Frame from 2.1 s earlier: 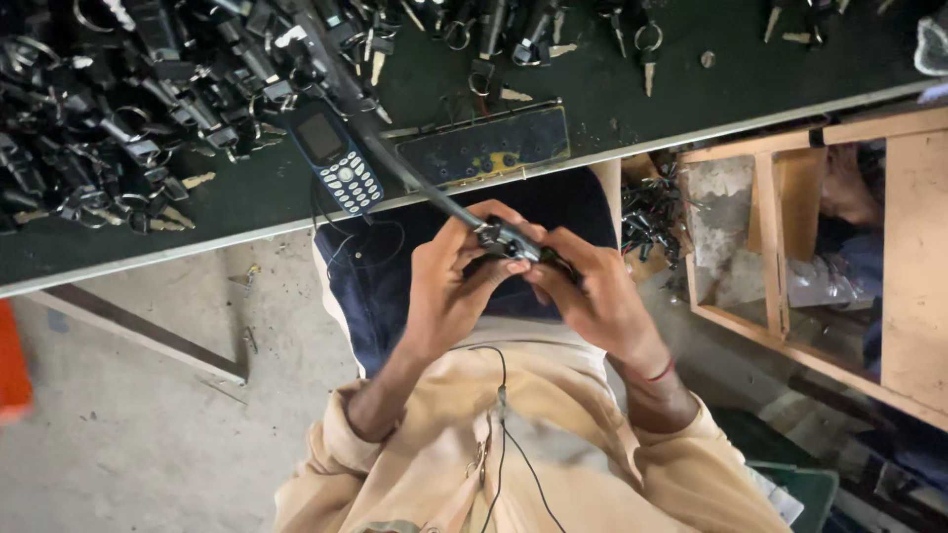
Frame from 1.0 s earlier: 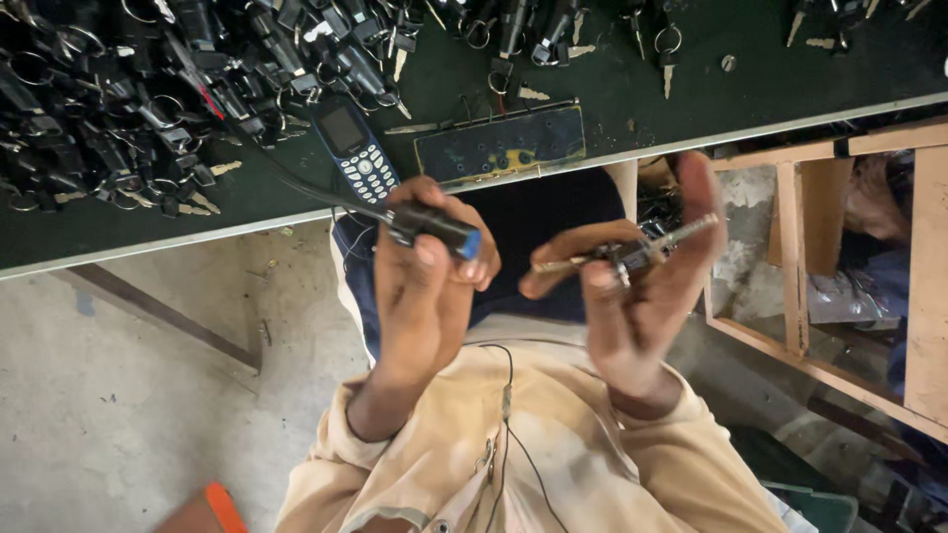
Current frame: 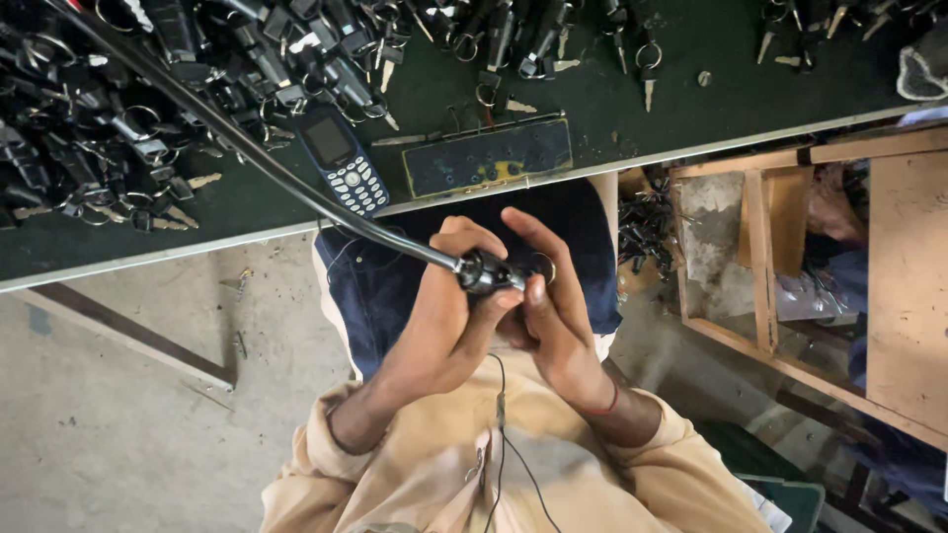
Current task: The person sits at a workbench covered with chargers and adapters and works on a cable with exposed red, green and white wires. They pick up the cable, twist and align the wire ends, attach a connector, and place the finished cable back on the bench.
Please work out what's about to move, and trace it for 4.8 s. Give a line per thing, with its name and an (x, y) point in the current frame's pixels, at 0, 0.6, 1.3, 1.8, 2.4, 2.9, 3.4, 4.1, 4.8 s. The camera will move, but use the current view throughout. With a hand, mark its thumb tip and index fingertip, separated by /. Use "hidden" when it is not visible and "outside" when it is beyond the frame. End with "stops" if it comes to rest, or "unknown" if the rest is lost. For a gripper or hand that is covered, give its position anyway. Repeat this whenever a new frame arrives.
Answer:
black ignition switch with cable: (486, 274) (482, 277) (583, 17) stops
pair of black-headed keys on a ring: (536, 274) (523, 282) (555, 156) (581, 58) (581, 58) (581, 58) (581, 58) hidden hidden
black ignition switch with cable and keys: hidden hidden hidden hidden (486, 230) (487, 262) (498, 280) (495, 293) (613, 342)
left hand: (510, 290)/(490, 251) (502, 278)/(495, 266) (529, 281)/(528, 234) (501, 299)/(512, 277) (478, 176)/(488, 126) (498, 251)/(519, 235) (515, 276)/(520, 267) (495, 281)/(503, 273) (507, 286)/(520, 277)
right hand: (539, 285)/(521, 226) (526, 283)/(498, 244) (582, 65)/(645, 15) unknown

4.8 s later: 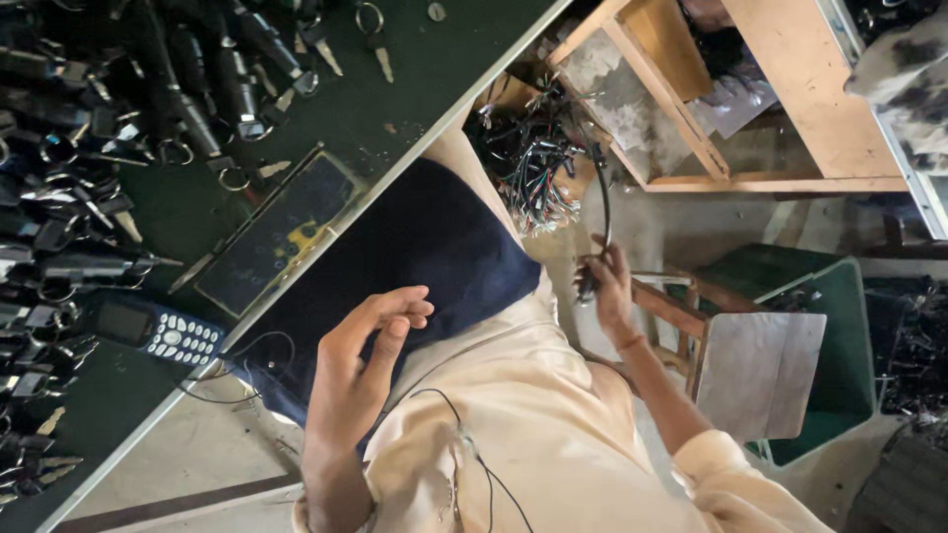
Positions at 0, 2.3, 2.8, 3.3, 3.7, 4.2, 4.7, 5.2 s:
black ignition switch with cable: hidden hidden hidden (324, 335) (377, 368) (352, 409) (355, 401) (347, 393)
left hand: (406, 318)/(420, 293) (355, 413)/(369, 398) (348, 402)/(361, 388) (266, 374)/(244, 333) (331, 396)/(353, 369) (364, 398)/(368, 384) (361, 397)/(351, 392) (363, 394)/(358, 381)

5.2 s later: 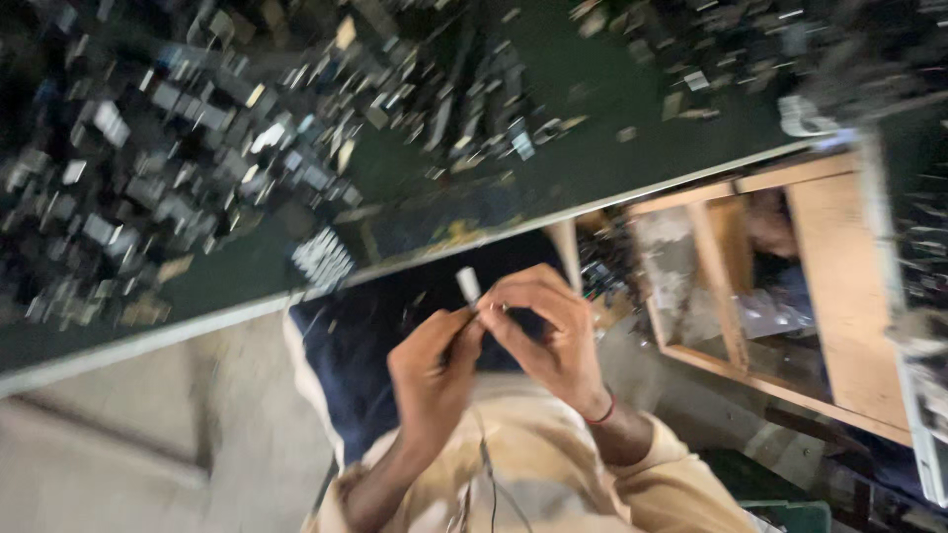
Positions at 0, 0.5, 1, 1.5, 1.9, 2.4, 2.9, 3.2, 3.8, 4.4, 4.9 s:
black ignition switch with cable: (474, 314) (459, 324) (457, 298) (476, 311) (474, 318) (497, 316) (474, 339) (470, 309) (460, 320) (398, 323) (441, 331)
pair of black-headed keys on a ring: hidden hidden hidden hidden hidden (509, 370) (502, 384) (511, 344) (523, 323) (520, 295) (496, 302)
left hand: (473, 328)/(476, 314) (458, 325)/(460, 321) (448, 290)/(458, 286) (477, 313)/(475, 316) (473, 319)/(472, 323) (440, 279)/(447, 246) (411, 293)/(418, 269) (485, 332)/(473, 281) (460, 334)/(446, 299) (369, 346)/(389, 297) (454, 354)/(439, 315)
right hand: (487, 314)/(488, 301) (473, 327)/(479, 319) (525, 303)/(493, 280) (499, 299)/(499, 299) (486, 313)/(487, 315) (506, 342)/(493, 337) (486, 363)/(468, 348) (507, 346)/(493, 371) (533, 333)/(536, 326) (513, 330)/(487, 290) (498, 327)/(464, 307)

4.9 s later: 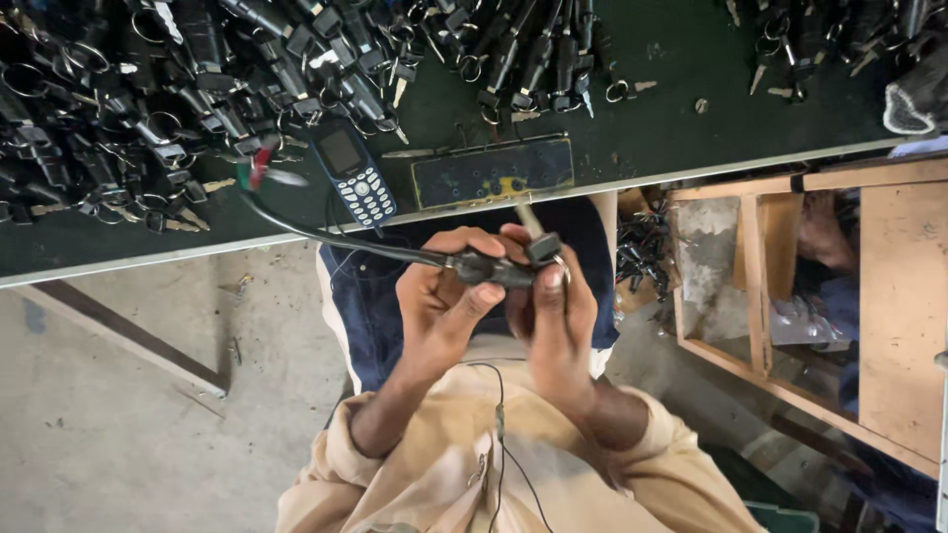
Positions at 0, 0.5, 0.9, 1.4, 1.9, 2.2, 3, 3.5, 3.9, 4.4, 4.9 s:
black ignition switch with cable: (489, 269) (547, 289) (571, 68) stops
pair of black-headed keys on a ring: (545, 252) (557, 175) (567, 114) stops
black ignition switch with cable: hidden hidden hidden outside (573, 228) (498, 275) (494, 287) (486, 292) (483, 302) (483, 304) (488, 289)
left hand: (505, 292)/(494, 249) (546, 295)/(563, 237) (522, 294)/(534, 267) (539, 298)/(549, 281) (529, 187)/(516, 122) (513, 183)/(538, 156) (491, 207)/(518, 230) (471, 213)/(492, 190) (460, 202)/(485, 218) (466, 205)/(491, 210) (517, 253)/(518, 242)
right hand: (553, 273)/(515, 249) (545, 317)/(576, 237) (648, 65)/(679, 15) outside (577, 210)/(586, 182) (512, 314)/(500, 284) (509, 315)/(500, 293) (521, 318)/(503, 286) (513, 330)/(496, 299) (512, 331)/(495, 301) (598, 268)/(595, 245)

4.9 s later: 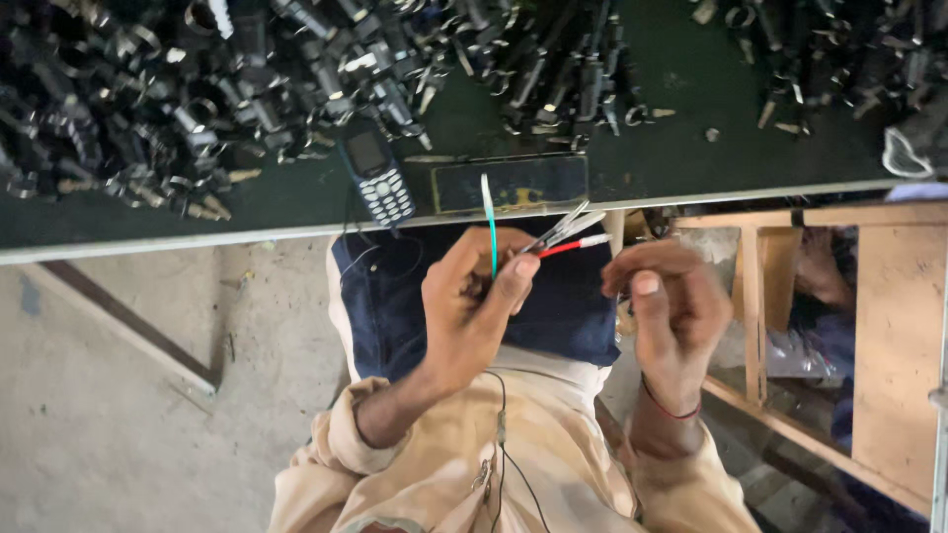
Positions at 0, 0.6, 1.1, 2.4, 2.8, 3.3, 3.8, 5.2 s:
black ignition switch with cable: (496, 293) (502, 299) (501, 312) (498, 298) (568, 302) (515, 287) (411, 248) (510, 279)
pair of black-headed keys on a ring: hidden hidden hidden hidden (555, 342) (547, 306) (688, 267) (613, 282)
left hand: (527, 259)/(528, 250) (538, 273)/(536, 265) (544, 287)/(543, 283) (498, 236)/(510, 241) (572, 288)/(580, 259) (530, 305)/(529, 262) (374, 269)/(397, 223) (501, 294)/(507, 253)
right hand: (606, 280)/(604, 259) (581, 286)/(591, 279) (576, 276)/(592, 277) (516, 346)/(509, 298) (576, 319)/(562, 276) (535, 318)/(531, 303) (663, 283)/(662, 248) (583, 297)/(630, 293)

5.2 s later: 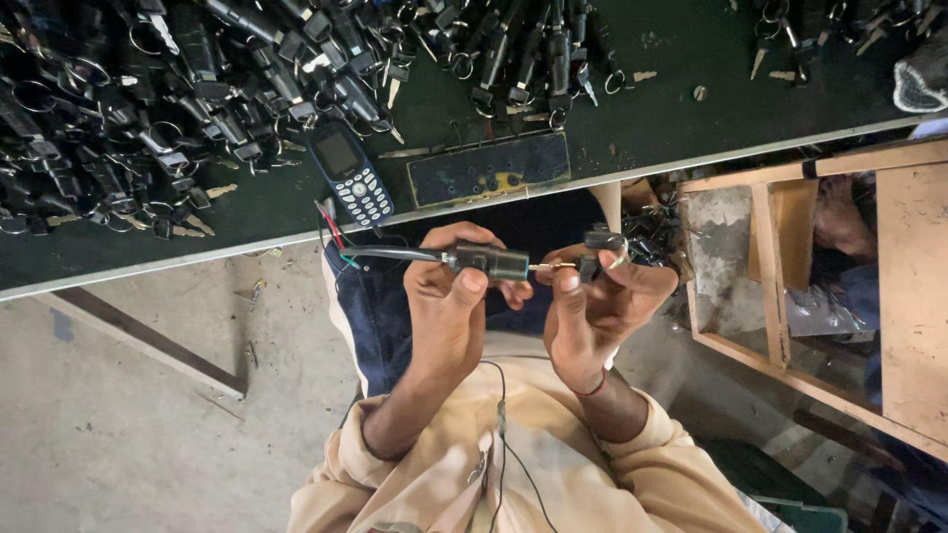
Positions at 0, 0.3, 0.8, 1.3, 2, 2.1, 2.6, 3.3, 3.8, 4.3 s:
black ignition switch with cable: (489, 262) (499, 272) (503, 298) (554, 278) (569, 55) (569, 55) (569, 55) hidden hidden hidden
pair of black-headed keys on a ring: (595, 255) (553, 270) (530, 316) hidden hidden hidden hidden hidden hidden hidden
black ignition switch with cable and keys: hidden hidden hidden hidden hidden hidden (858, 33) (521, 289) (506, 298) (508, 320)
left hand: (476, 279)/(483, 235) (497, 282)/(492, 247) (507, 305)/(520, 290) (571, 248)/(574, 219) (502, 261)/(515, 240) (505, 267)/(520, 246) (518, 262)/(534, 227) (514, 238)/(562, 203) (457, 263)/(537, 303) (486, 236)/(525, 199)
right hand: (565, 273)/(614, 264) (556, 301)/(556, 281) (548, 314)/(533, 307) (558, 284)/(533, 263) unknown

